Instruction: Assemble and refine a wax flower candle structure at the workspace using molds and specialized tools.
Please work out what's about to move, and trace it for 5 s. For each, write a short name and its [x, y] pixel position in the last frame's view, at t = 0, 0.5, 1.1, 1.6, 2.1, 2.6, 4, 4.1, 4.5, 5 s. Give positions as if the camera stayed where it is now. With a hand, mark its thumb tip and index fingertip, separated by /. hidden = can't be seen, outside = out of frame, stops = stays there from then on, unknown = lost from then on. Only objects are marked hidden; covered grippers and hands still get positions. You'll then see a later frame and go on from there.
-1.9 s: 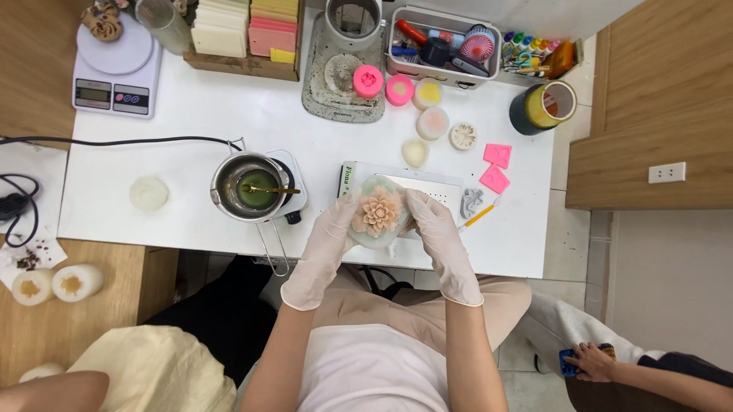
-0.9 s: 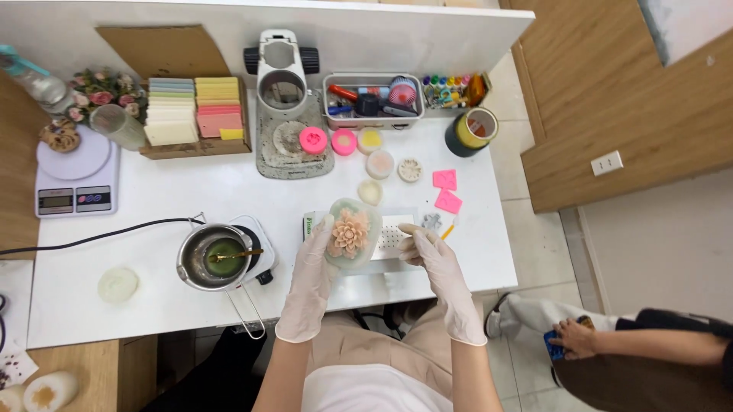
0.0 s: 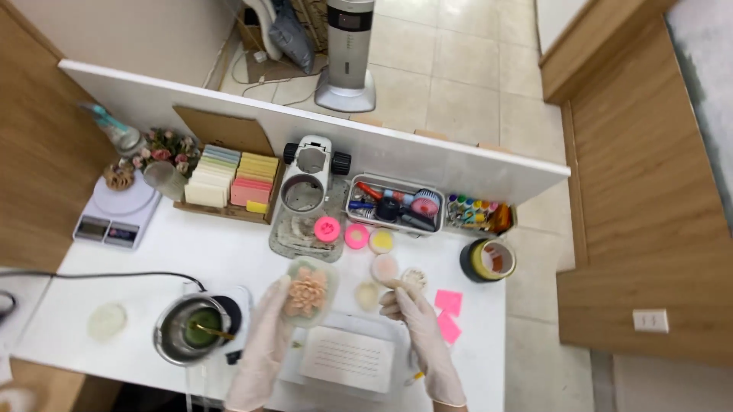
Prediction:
pale green candle with peach wax flower: [308, 292] [297, 290] [268, 291] [163, 351] outside outside [154, 383] [156, 383] [154, 380] [163, 359]
long gold spoon: [214, 332] [214, 332] [214, 332] [214, 332] [214, 332] [214, 332] [211, 290] [211, 290] [221, 291] [227, 281]
left hand: [283, 281]/[301, 271] [269, 282]/[288, 269] [240, 285]/[259, 274] [115, 358]/[151, 328] outside outside [161, 389]/[155, 378] [162, 390]/[155, 379] [161, 388]/[154, 378] [172, 367]/[161, 356]
right hand: [402, 291]/[389, 286] [417, 281]/[401, 281] [396, 305]/[381, 305] [334, 331]/[326, 324] [218, 348]/[237, 318] [204, 302]/[210, 298] [228, 266]/[224, 278] [225, 267]/[222, 279] [242, 264]/[236, 277] [254, 253]/[247, 264]

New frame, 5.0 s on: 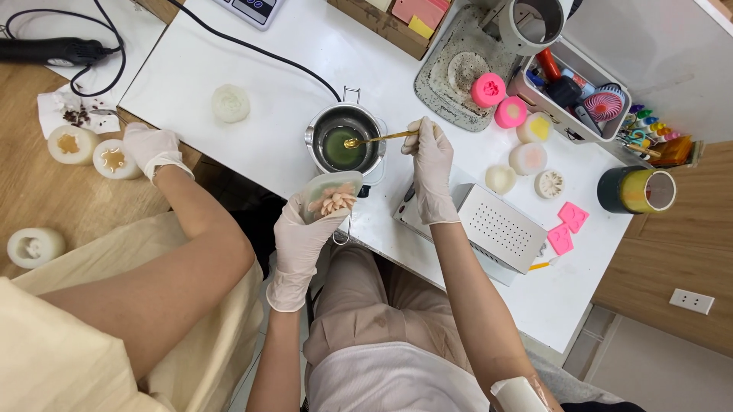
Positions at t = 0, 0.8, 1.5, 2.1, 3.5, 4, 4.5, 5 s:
pale green candle with peach wax flower: [331, 198] [313, 175] [364, 158] [379, 161] [382, 161] [380, 159] [379, 158] [368, 158]
long gold spoon: [381, 138] [385, 133] [424, 143] [441, 155] [451, 169] [449, 178] [448, 193] [436, 170]
left hand: [343, 210]/[326, 194] [327, 186]/[313, 176] [381, 170]/[365, 161] [394, 176]/[378, 159] [396, 179]/[380, 160] [395, 178]/[378, 162] [391, 176]/[376, 160] [379, 176]/[365, 158]
right hand: [427, 119]/[411, 128] [438, 111]/[421, 122] [490, 109]/[468, 123] [505, 119]/[481, 132] [508, 119]/[484, 136] [502, 121]/[480, 137] [497, 122]/[475, 139] [506, 111]/[481, 122]

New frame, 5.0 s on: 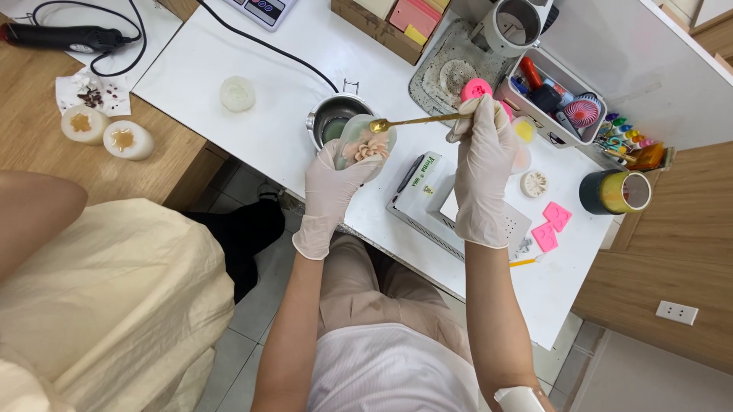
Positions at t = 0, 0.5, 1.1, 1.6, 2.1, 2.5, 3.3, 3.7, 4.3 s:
pale green candle with peach wax flower: [365, 144] [346, 157] [338, 137] [333, 126] [350, 136] [401, 169] [453, 200] stops
long gold spoon: [419, 120] [384, 137] [374, 148] [369, 152] stops
left hand: [375, 160]/[363, 145] [358, 175]/[340, 151] [343, 149]/[333, 134] [328, 123]/[329, 111] [322, 124]/[343, 112] [365, 155]/[393, 140] [430, 201]/[441, 191] [441, 205]/[448, 187] [442, 205]/[449, 184]
right hand: [489, 100]/[468, 110] [422, 129]/[406, 134] [390, 144]/[379, 147] [387, 147]/[380, 145] [411, 163]/[413, 153] [457, 188]/[433, 178] [492, 211]/[472, 200] stops

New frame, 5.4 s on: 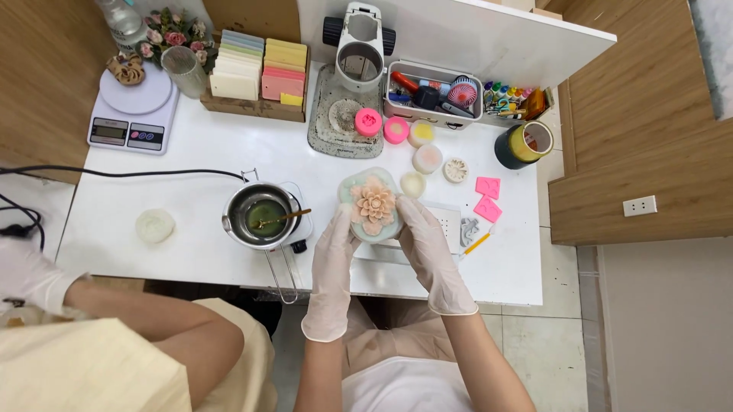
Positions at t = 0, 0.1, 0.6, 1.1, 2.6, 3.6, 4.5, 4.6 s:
pale green candle with peach wax flower: [371, 205] [375, 200] [431, 176] hidden [215, 235] [222, 225] [259, 201] [262, 199]
long gold spoon: [285, 217] [285, 217] [285, 217] [285, 217] [285, 210] [296, 199] [278, 168] [277, 167]
left hand: [340, 212]/[354, 200] [346, 213]/[353, 201] [489, 252]/[421, 182] unknown
right hand: [407, 201]/[391, 197] [409, 195]/[393, 189] [469, 172]/[442, 163] unknown

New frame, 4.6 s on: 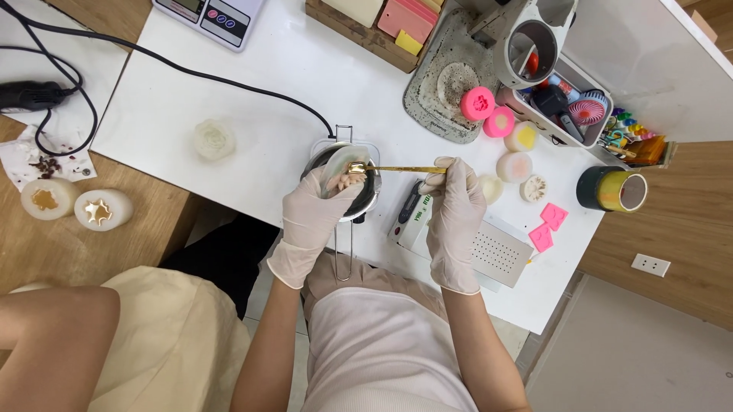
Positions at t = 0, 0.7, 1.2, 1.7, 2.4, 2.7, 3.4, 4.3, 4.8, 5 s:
pale green candle with peach wax flower: [345, 173] [346, 172] [348, 172] [350, 171] [350, 174] [349, 174] [348, 173] [329, 172] stops
long gold spoon: [397, 169] [393, 169] [394, 170] [398, 172] [395, 176] [394, 177] [404, 172] [395, 183] [381, 189] [376, 190]
left hand: [357, 187]/[348, 165] [358, 187]/[351, 167] [360, 186]/[353, 167] [362, 189]/[354, 169] [360, 190]/[353, 170] [361, 190]/[352, 170] [359, 189]/[351, 168] [342, 178]/[333, 168] [337, 172]/[332, 169] [334, 170]/[329, 168]
right hand: [460, 163]/[441, 164] [458, 165]/[438, 164] [461, 166]/[440, 166] [464, 171]/[444, 169] [461, 174]/[442, 172] [457, 177]/[439, 175] [474, 173]/[455, 170] [430, 192]/[417, 188] [408, 197]/[396, 193] [400, 199]/[389, 195]

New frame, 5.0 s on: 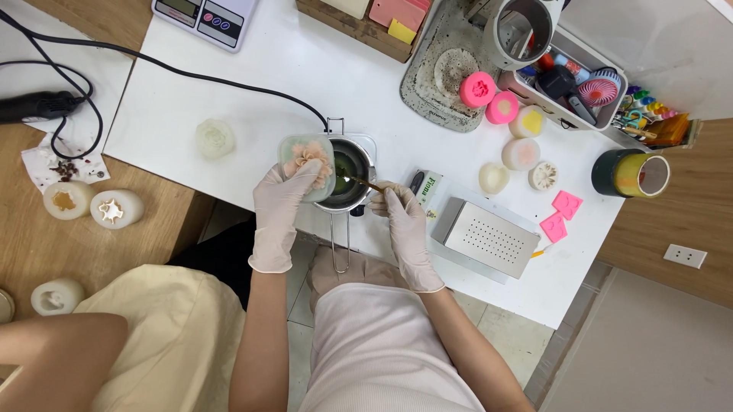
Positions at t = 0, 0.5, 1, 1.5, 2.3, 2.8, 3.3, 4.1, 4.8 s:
pale green candle with peach wax flower: [307, 166] [307, 173] [311, 183] [308, 182] [316, 182] [292, 194] [352, 180] [684, 254] [685, 297]
yellow sculpting tool: [537, 254] [537, 254] [537, 254] [537, 254] [537, 254] [537, 254] [507, 259] [517, 271] [672, 275]
left hand: [315, 163]/[312, 161] [309, 165]/[309, 161] [304, 172]/[305, 166] [301, 173]/[301, 165] [309, 187]/[306, 163] [283, 193]/[279, 174] [349, 178]/[351, 157] [702, 287]/[676, 234] [697, 295]/[676, 269]
right hand: [390, 190]/[380, 186] [383, 192]/[375, 183] [391, 200]/[389, 179] [429, 221]/[422, 198] [515, 235]/[510, 214] [566, 255]/[558, 235] [503, 260]/[504, 267] [528, 267]/[523, 270] [731, 281]/[690, 248]

